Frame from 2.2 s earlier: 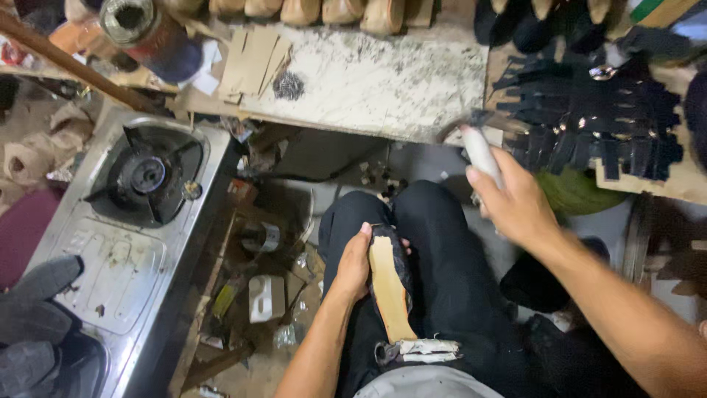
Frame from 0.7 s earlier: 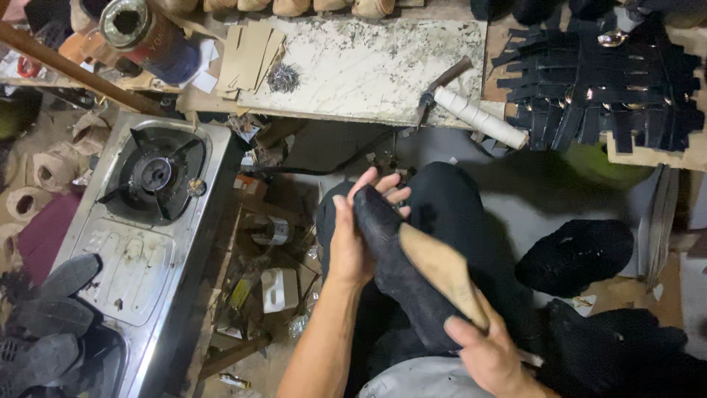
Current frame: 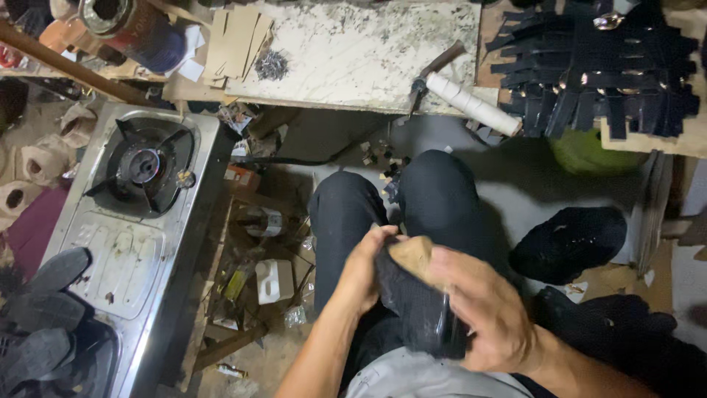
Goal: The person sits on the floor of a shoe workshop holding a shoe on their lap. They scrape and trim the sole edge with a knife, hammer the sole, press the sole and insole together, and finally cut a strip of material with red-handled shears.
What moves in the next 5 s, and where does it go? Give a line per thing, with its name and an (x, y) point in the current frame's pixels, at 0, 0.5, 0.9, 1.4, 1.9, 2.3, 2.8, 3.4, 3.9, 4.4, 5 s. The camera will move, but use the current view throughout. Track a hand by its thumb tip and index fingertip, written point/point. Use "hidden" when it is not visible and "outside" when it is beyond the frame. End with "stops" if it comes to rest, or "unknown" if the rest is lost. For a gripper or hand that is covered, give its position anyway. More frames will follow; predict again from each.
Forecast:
black shoe on a wooden last: (420, 296) (414, 278) (428, 275) (434, 337) (438, 320) (407, 268) (409, 266) (408, 267) (403, 266) (406, 267) (428, 273)
pincers with white wrapped handles: (487, 338) (487, 338) (487, 338) (487, 338) (487, 338) (487, 338) (487, 338) (487, 338) (479, 344) (467, 287) (470, 278)
small black strip of material: hidden hidden hidden hidden hidden (421, 242) (422, 232) (483, 214) hidden hidden hidden
left hand: (370, 222)/(394, 224) (407, 284)/(406, 219) (402, 274)/(402, 224) (432, 355)/(428, 329) (438, 344)/(388, 264) (423, 276)/(408, 213) (426, 263)/(408, 203) (419, 254)/(402, 200) (413, 246)/(391, 197) (411, 233)/(394, 197) (436, 272)/(423, 218)
right hand: (438, 338)/(456, 287) (423, 261)/(418, 207) (446, 260)/(437, 211) (457, 362)/(457, 305) (464, 338)/(465, 290) (426, 264)/(429, 243) (431, 243)/(430, 232) (462, 207)/(469, 206) (475, 356)/(458, 317) (471, 319)/(462, 272) (475, 288)/(455, 287)

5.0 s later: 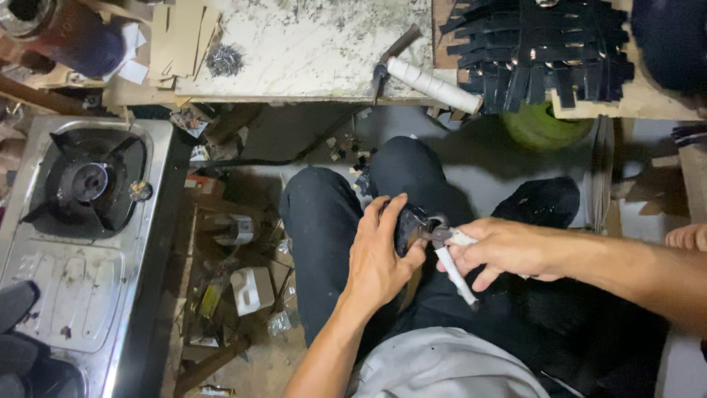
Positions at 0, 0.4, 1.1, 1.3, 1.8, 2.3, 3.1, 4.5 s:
black shoe on a wooden last: (411, 249) (410, 247) (396, 257) (395, 257) (397, 256) (388, 253) (378, 263) (441, 329)
pincers with white wrapped handles: (451, 248) (456, 231) (437, 264) (446, 266) (442, 258) (420, 254) (407, 260) (455, 253)
left hand: (419, 246)/(400, 195) (420, 242)/(402, 193) (398, 258)/(393, 209) (399, 260)/(393, 210) (396, 262)/(399, 207) (386, 253)/(385, 201) (373, 232)/(369, 222) (420, 337)/(421, 296)
right hand: (457, 256)/(438, 259) (449, 242)/(460, 253) (448, 270)/(425, 263) (437, 278)/(436, 285) (441, 273)/(439, 269) (417, 267)/(424, 275) (410, 279)/(412, 273) (450, 261)/(449, 267)

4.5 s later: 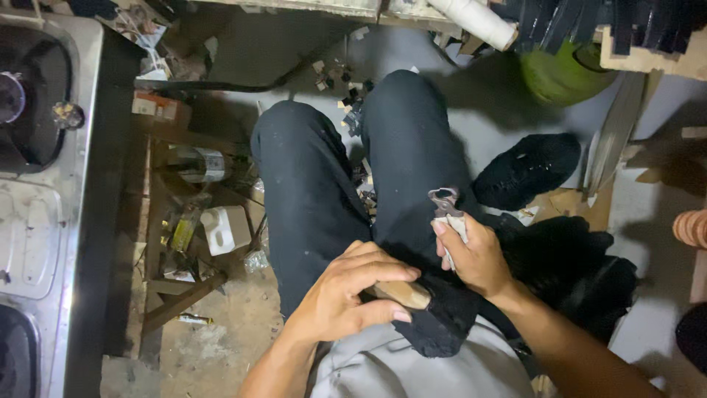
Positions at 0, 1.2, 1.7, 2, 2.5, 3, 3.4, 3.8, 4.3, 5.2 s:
black shoe on a wooden last: (425, 312) outside outside outside (335, 136) (347, 139) (350, 138) (354, 136) (360, 133) (363, 131)
pincers with white wrapped handles: (449, 221) (462, 170) (466, 168) (460, 169) (398, 202) (362, 200) (364, 198) (363, 196) (385, 179) (413, 157)
left hand: (401, 317)/(407, 274) outside outside outside (305, 166)/(301, 134) (320, 189)/(324, 151) (317, 194)/(328, 156) (338, 164)/(346, 134) (348, 167)/(362, 130) (356, 160)/(362, 111)
right hand: (441, 227)/(438, 232) (453, 173)/(446, 173) (450, 164)/(447, 172) (450, 167)/(445, 176) (398, 219)/(394, 206) (371, 212)/(354, 172) (378, 212)/(361, 177) (377, 210)/(365, 177) (395, 194)/(383, 162) (405, 167)/(405, 144)

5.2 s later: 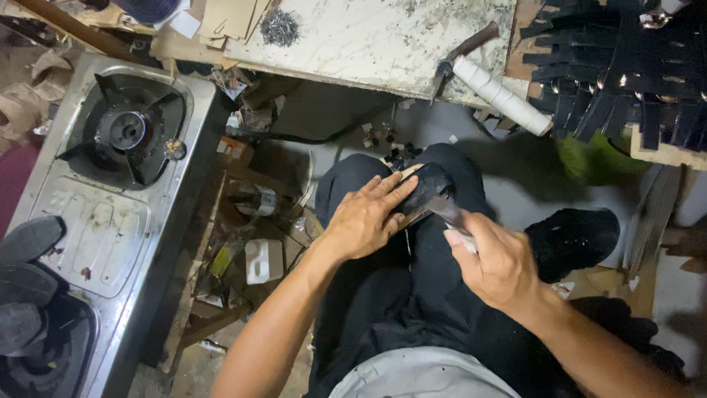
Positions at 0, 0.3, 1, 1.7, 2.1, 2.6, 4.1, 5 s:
black shoe on a wooden last: (411, 197) (409, 196) (396, 211) (399, 209) (399, 210) (402, 208) (405, 209) (407, 212)
pincers with white wrapped handles: (457, 227) (458, 229) (404, 275) (403, 263) (404, 262) (401, 280) (406, 266) (410, 264)
left hand: (401, 221)/(412, 180) (394, 218)/(409, 175) (358, 253)/(358, 208) (366, 261)/(372, 225) (364, 260)/(372, 222) (374, 243)/(380, 213) (375, 242)/(383, 214) (385, 237)/(387, 213)
right hand: (449, 234)/(451, 214) (441, 229)/(447, 218) (406, 280)/(395, 270) (406, 278)/(395, 255) (407, 269)/(398, 246) (396, 286)/(387, 286) (409, 273)/(402, 247) (419, 278)/(411, 254)

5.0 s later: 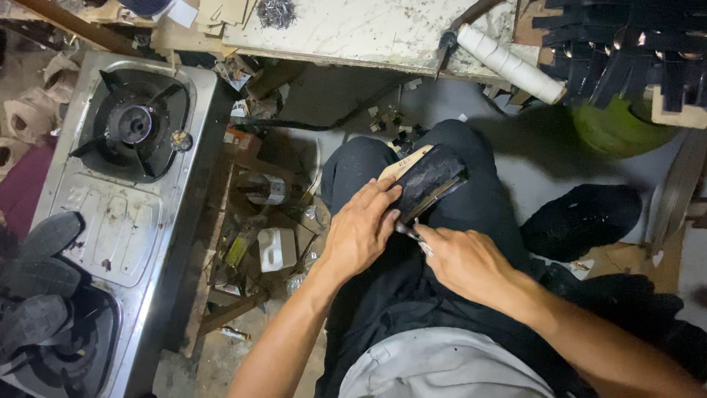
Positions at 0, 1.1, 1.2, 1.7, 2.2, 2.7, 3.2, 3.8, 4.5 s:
black shoe on a wooden last: (415, 188) (407, 186) (407, 182) (407, 181) (405, 184) (409, 160) (405, 179) (409, 186) (402, 184)
pincers with white wrapped handles: (421, 242) (443, 233) (425, 222) (400, 228) (424, 257) (451, 252) (408, 246) (415, 256) (445, 124)
left hand: (394, 215)/(395, 190) (381, 231)/(391, 178) (380, 230)/(389, 177) (378, 226)/(387, 170) (415, 197)/(410, 150) (382, 198)/(368, 170) (363, 218)/(368, 191) (374, 236)/(377, 205) (371, 231)/(376, 197)
right hand: (430, 255)/(421, 232) (432, 234)/(440, 219) (428, 233)/(432, 226) (407, 241)/(412, 230) (420, 263)/(425, 259) (447, 263)/(447, 273) (405, 252)/(397, 249) (406, 258)/(402, 259) (452, 140)/(451, 132)

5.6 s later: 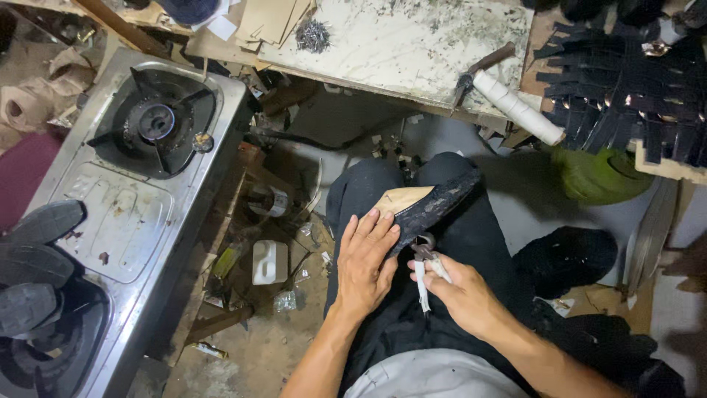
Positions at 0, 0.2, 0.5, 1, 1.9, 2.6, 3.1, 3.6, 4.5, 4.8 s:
black shoe on a wooden last: (422, 207) (421, 209) (420, 210) (420, 210) (426, 205) (430, 202) (427, 199) (431, 197) (421, 193) (417, 192)
pincers with white wrapped handles: (428, 265) (428, 271) (429, 269) (426, 266) (441, 248) (442, 255) (452, 232) (456, 232) (447, 202) (444, 205)
left hand: (392, 256)/(397, 229) (394, 256)/(399, 232) (390, 257)/(396, 231) (389, 259)/(395, 230) (400, 241)/(408, 206) (417, 227)/(419, 193) (406, 224)/(419, 185) (407, 221)/(418, 179) (376, 215)/(370, 188) (368, 213)/(369, 196)
right hand: (427, 276)/(416, 263) (432, 283)/(419, 262) (431, 280)/(419, 245) (432, 281)/(426, 244) (446, 260)/(441, 228) (439, 264)/(426, 256) (452, 239)/(448, 218) (449, 237)/(454, 228) (445, 210)/(453, 211) (436, 216)/(449, 218)

